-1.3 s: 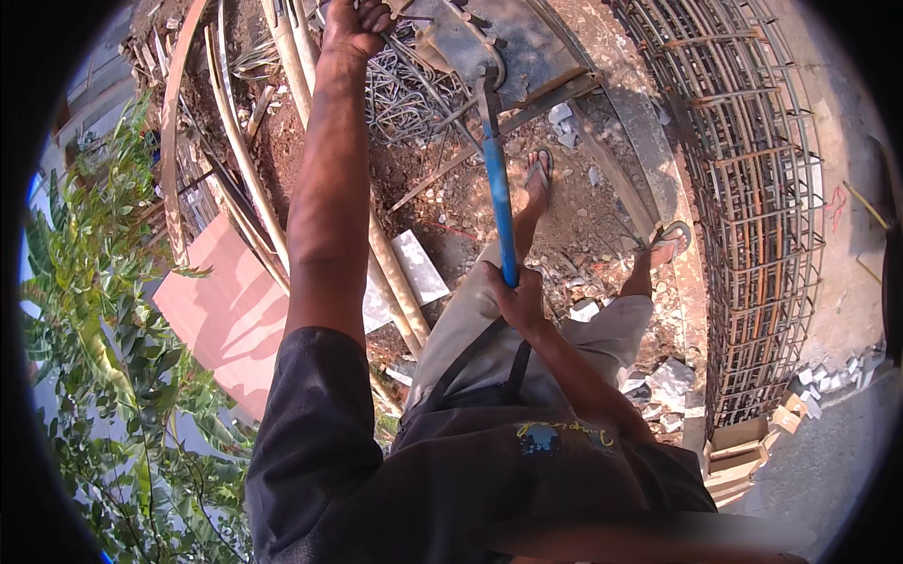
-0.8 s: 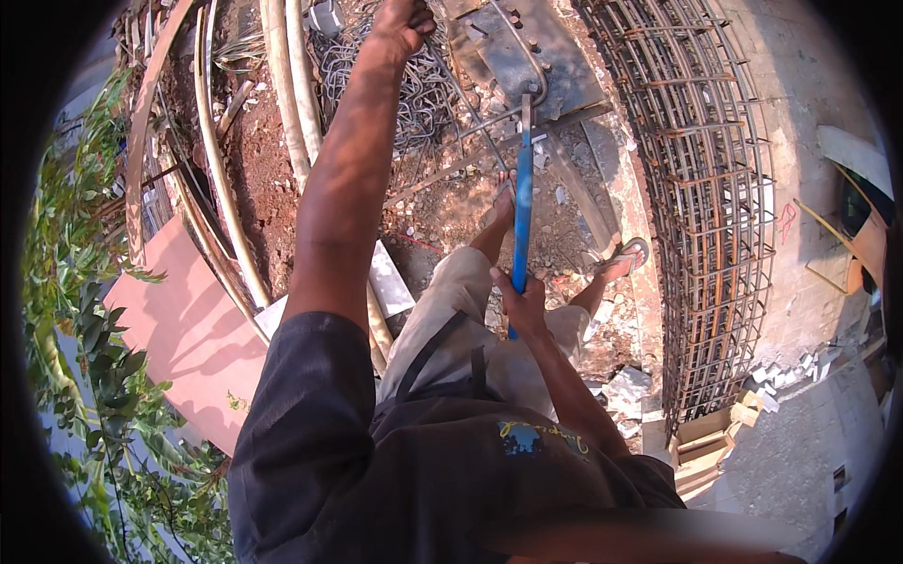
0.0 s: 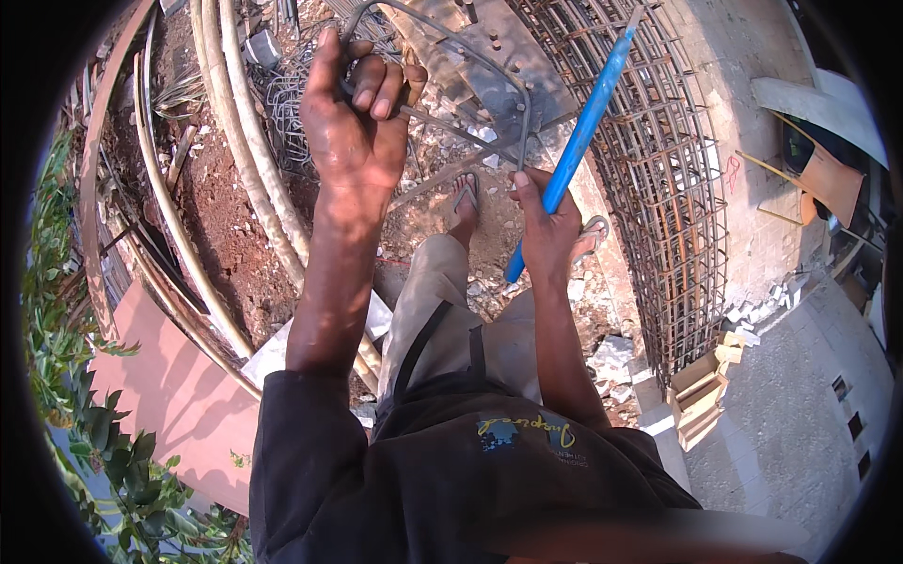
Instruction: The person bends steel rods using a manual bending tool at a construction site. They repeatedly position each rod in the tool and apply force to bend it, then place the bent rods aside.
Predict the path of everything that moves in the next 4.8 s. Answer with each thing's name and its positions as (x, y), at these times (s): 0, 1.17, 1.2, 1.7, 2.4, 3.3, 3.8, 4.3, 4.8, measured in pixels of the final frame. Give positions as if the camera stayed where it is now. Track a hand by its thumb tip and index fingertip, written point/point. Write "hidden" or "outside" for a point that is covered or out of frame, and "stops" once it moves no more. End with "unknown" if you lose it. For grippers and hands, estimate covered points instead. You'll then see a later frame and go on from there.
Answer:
blue-handled rebar bending tool: (578, 144) (625, 130) (618, 132) (626, 157) (623, 135) (572, 185) (567, 196) (544, 205) (565, 199)
bent steel rod: (519, 87) (513, 75) (514, 73) (500, 64) (497, 61) (508, 75) (495, 71) (465, 88) (495, 78)
left hand: (316, 60)/(360, 52) (412, 110)/(405, 128) (411, 108)/(404, 125) (401, 101)/(390, 114) (394, 97)/(385, 114) (435, 71)/(407, 99) (430, 75)/(409, 99) (408, 78)/(399, 102) (446, 70)/(430, 73)
right hand: (524, 181)/(524, 179) (597, 197)/(599, 205) (606, 205)/(609, 214) (667, 186)/(682, 198) (682, 172)/(697, 175) (602, 247)/(616, 266) (600, 257)/(613, 272) (583, 268)/(590, 275) (597, 267)/(601, 278)

